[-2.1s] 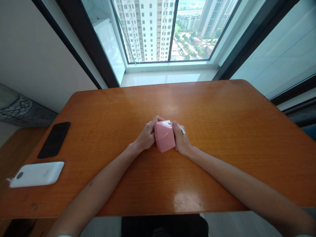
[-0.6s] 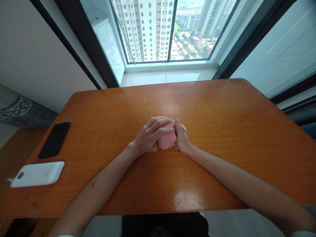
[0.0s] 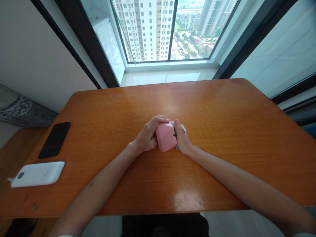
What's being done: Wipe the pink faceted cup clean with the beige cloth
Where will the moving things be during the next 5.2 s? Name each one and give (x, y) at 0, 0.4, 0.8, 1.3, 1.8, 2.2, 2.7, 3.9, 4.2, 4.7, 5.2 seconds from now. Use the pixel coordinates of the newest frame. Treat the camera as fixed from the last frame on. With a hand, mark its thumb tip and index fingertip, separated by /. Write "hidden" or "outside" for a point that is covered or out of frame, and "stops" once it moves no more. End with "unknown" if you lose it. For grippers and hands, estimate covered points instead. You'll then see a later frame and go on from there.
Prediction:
left hand: (166, 134)/(169, 124) (163, 131)/(167, 123) (163, 128)/(163, 128) (165, 143)/(176, 138) (163, 131)/(169, 124) (162, 128)/(167, 122) (160, 128)/(162, 117) (163, 130)/(167, 123) (162, 129)/(166, 123) (159, 125)/(159, 130) (155, 125)/(163, 114)

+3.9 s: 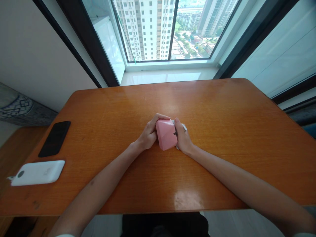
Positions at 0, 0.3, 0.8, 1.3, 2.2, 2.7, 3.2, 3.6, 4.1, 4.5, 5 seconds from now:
beige cloth: (184, 128) (184, 128) (184, 128) (184, 126) (177, 141) (176, 141) (183, 126) stops
left hand: (163, 129)/(167, 123) (163, 128)/(167, 123) (160, 124)/(159, 130) (155, 125)/(163, 113) (166, 144)/(168, 119) (167, 146)/(164, 117) (167, 151)/(168, 120) (168, 148)/(165, 116) (170, 151)/(168, 117) (171, 150)/(168, 118) (169, 146)/(163, 111)
right hand: (175, 118)/(172, 135) (175, 118)/(174, 136) (174, 119)/(173, 135) (174, 115)/(171, 131) (177, 113)/(172, 128) (175, 116)/(171, 133) (173, 115)/(170, 131) (173, 119)/(171, 134) (173, 116)/(169, 130) (174, 116)/(170, 130) (172, 119)/(171, 132)

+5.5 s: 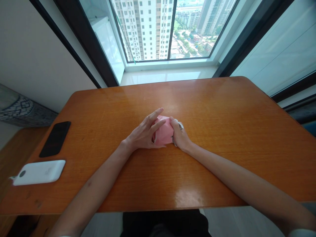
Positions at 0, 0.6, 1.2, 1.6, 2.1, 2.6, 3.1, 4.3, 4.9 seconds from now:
beige cloth: (180, 125) (178, 126) (179, 127) (179, 126) (179, 126) (179, 126) (175, 130) (168, 143) (169, 138)
left hand: (164, 148)/(165, 120) (167, 148)/(162, 114) (167, 151)/(163, 114) (162, 144)/(167, 122) (166, 147)/(164, 115) (167, 143)/(163, 113) (165, 132)/(163, 119) (159, 120)/(167, 123) (154, 123)/(164, 112)
right hand: (170, 117)/(169, 131) (168, 120)/(169, 133) (168, 118)/(168, 131) (169, 118)/(168, 131) (171, 118)/(168, 131) (170, 119)/(170, 134) (167, 124)/(170, 138) (155, 144)/(157, 143) (153, 145)/(157, 144)

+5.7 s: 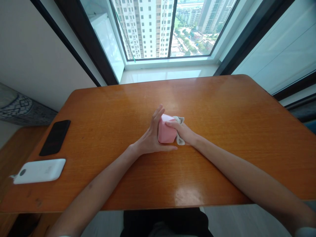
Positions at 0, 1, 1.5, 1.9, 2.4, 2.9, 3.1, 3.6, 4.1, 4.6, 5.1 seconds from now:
pink faceted cup: (167, 129) (169, 130) (165, 129) (157, 126) (155, 122) (149, 121) (150, 122) (155, 123) (157, 122) (164, 120) (164, 126)
beige cloth: (180, 132) (180, 134) (178, 130) (173, 129) (196, 101) (159, 117) (163, 124) (167, 131) (172, 126) (178, 121) (179, 126)
left hand: (176, 154)/(163, 110) (176, 149)/(168, 115) (174, 145)/(165, 113) (159, 129)/(160, 109) (154, 119)/(156, 108) (149, 113)/(156, 113) (152, 116)/(157, 112) (156, 121)/(155, 108) (164, 134)/(153, 104) (168, 137)/(166, 115) (168, 141)/(166, 112)
right hand: (164, 123)/(161, 124) (172, 115)/(165, 126) (167, 132)/(170, 136) (171, 124)/(173, 134) (189, 110)/(187, 103) (161, 133)/(153, 119) (162, 135)/(154, 130) (156, 141)/(159, 136) (160, 139)/(161, 134) (165, 125)/(166, 122) (171, 120)/(168, 128)

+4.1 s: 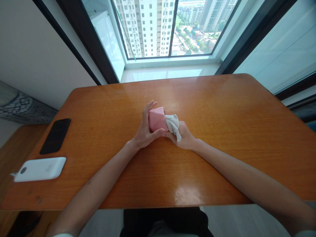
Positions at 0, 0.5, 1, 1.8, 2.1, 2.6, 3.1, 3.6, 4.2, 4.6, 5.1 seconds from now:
pink faceted cup: (157, 120) (164, 119) (164, 125) (162, 129) (164, 127) (167, 128) (165, 132) (165, 132) (167, 128) stops
beige cloth: (173, 125) (179, 120) (179, 125) (174, 134) (179, 126) (181, 126) (179, 130) (181, 132) (180, 126) stops
left hand: (164, 133)/(153, 103) (168, 136)/(167, 113) (169, 140)/(166, 110) (166, 138)/(166, 107) (168, 146)/(163, 107) (170, 143)/(170, 116) (169, 150)/(168, 114) (166, 149)/(163, 108) (170, 145)/(167, 113) (171, 143)/(167, 112) (171, 141)/(170, 115)
right hand: (160, 138)/(161, 133) (165, 124)/(166, 121) (172, 119)/(168, 127) (156, 144)/(166, 141) (160, 128)/(167, 131) (173, 116)/(173, 127) (164, 134)/(170, 139) (164, 135)/(173, 141) (169, 120)/(167, 124) (168, 120)/(166, 119) (169, 117)/(166, 119)

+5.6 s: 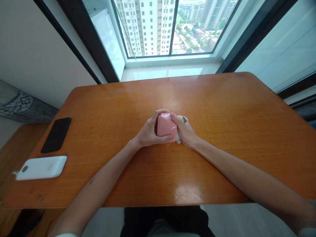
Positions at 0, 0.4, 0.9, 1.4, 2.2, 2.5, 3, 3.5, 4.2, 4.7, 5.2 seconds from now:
pink faceted cup: (167, 127) (164, 129) (165, 130) (169, 129) (166, 129) (162, 130) (166, 129) (167, 131) (162, 130) (164, 134) (163, 135)
beige cloth: (181, 125) (178, 132) (178, 135) (180, 133) (178, 132) (176, 136) (175, 140) (179, 135) (172, 140) (178, 137) (177, 136)
left hand: (173, 139)/(168, 114) (170, 135)/(169, 116) (170, 140)/(169, 116) (174, 146)/(172, 117) (171, 149)/(168, 114) (165, 141)/(171, 116) (164, 136)/(173, 110) (173, 151)/(171, 119) (162, 128)/(169, 116) (169, 156)/(169, 139) (168, 151)/(163, 123)
right hand: (171, 113)/(173, 130) (163, 138)/(177, 140) (166, 140)/(172, 142) (180, 105)/(168, 126) (178, 113)/(172, 133) (165, 143)/(171, 144) (158, 141)/(168, 144) (170, 112)/(159, 126) (161, 145)/(169, 146) (176, 105)/(158, 128) (182, 115)/(166, 137)

